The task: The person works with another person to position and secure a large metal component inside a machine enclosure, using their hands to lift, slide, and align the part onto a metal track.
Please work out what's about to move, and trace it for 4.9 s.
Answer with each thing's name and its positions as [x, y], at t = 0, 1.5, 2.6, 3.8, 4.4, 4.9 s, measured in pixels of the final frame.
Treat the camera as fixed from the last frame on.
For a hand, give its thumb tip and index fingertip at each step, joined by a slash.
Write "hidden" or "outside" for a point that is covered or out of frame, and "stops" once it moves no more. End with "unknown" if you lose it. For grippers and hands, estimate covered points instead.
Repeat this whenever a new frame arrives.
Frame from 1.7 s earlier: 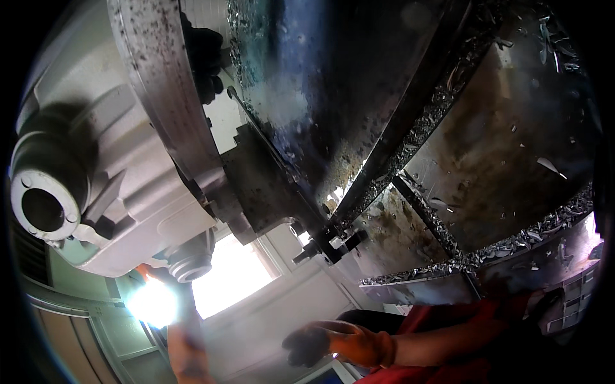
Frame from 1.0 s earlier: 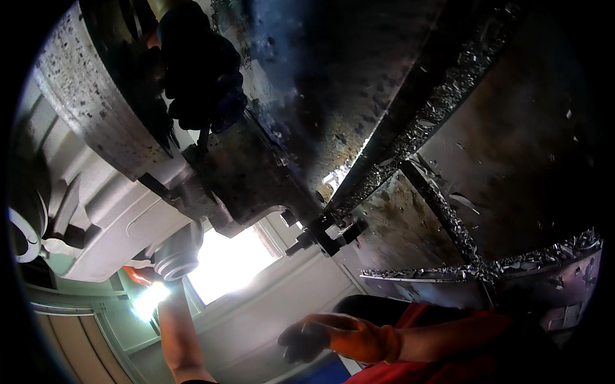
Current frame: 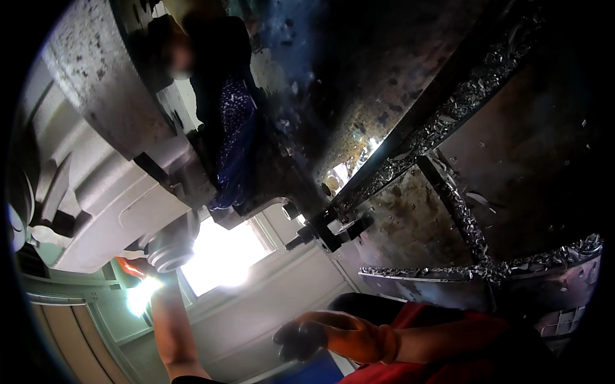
large silver metal casting: [101, 178] [109, 172] [118, 156] [126, 151] [143, 157] [116, 187]
left hand: [154, 233]/[130, 212] [124, 265]/[116, 222] [141, 236]/[120, 225] [139, 237]/[120, 225] [135, 227]/[123, 217] [124, 212]/[117, 200]
right hand: [312, 331]/[284, 330] [312, 336]/[292, 331] [313, 332]/[291, 330] [321, 344]/[303, 328] [336, 349]/[315, 326] [337, 355]/[331, 331]

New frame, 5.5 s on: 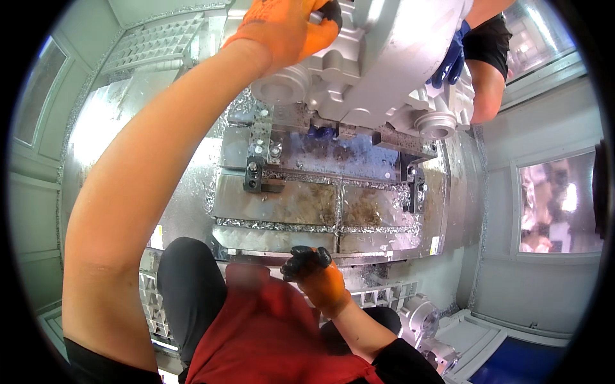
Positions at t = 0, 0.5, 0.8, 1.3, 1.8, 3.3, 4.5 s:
large silver metal casting: [380, 58] [382, 51] [382, 52] [384, 51] [385, 56] [359, 53] [371, 47]
left hand: [329, 20]/[323, 10] [326, 20]/[322, 7] [325, 22]/[322, 7] [324, 21]/[321, 12] [322, 21]/[323, 8] [291, 16]/outside [296, 18]/[300, 1]
right hand: [318, 252]/[295, 254] [310, 256]/[294, 249] [309, 260]/[297, 249] [318, 243]/[295, 245] [316, 247]/[295, 247] [292, 259]/[285, 244] [309, 242]/[284, 239]

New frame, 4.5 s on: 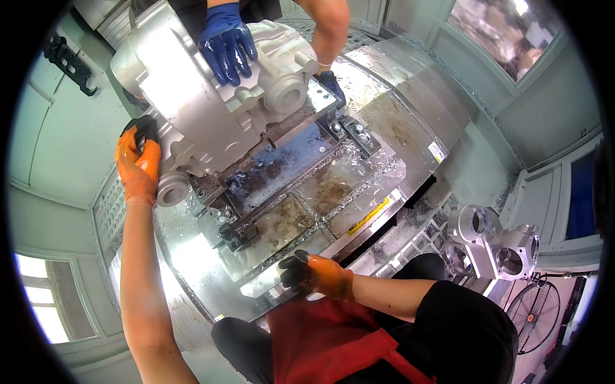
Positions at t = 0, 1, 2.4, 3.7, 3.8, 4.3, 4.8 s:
large silver metal casting: [207, 96] [211, 97] [170, 129] [155, 130] [142, 150] [141, 187] [143, 176]
left hand: [150, 139]/[142, 127] [154, 138]/[145, 127] [159, 128]/[160, 120] [156, 133]/[150, 115] [142, 150]/[131, 135] [150, 198]/[130, 187] [158, 192]/[137, 172]
right hand: [300, 253]/[282, 264] [301, 267]/[287, 262] [251, 194]/[248, 170] [252, 188]/[252, 168] [250, 189]/[250, 169] [251, 189]/[248, 168] [243, 185]/[240, 163]

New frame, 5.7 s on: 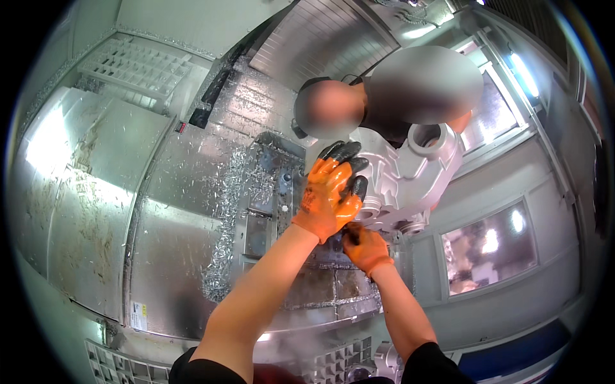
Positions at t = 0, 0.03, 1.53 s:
left hand: [357, 182]/[361, 159] [358, 182]/[359, 160] [376, 138]/[377, 114]
right hand: [348, 232]/[352, 223] [347, 233]/[351, 225] [327, 318]/[323, 310]

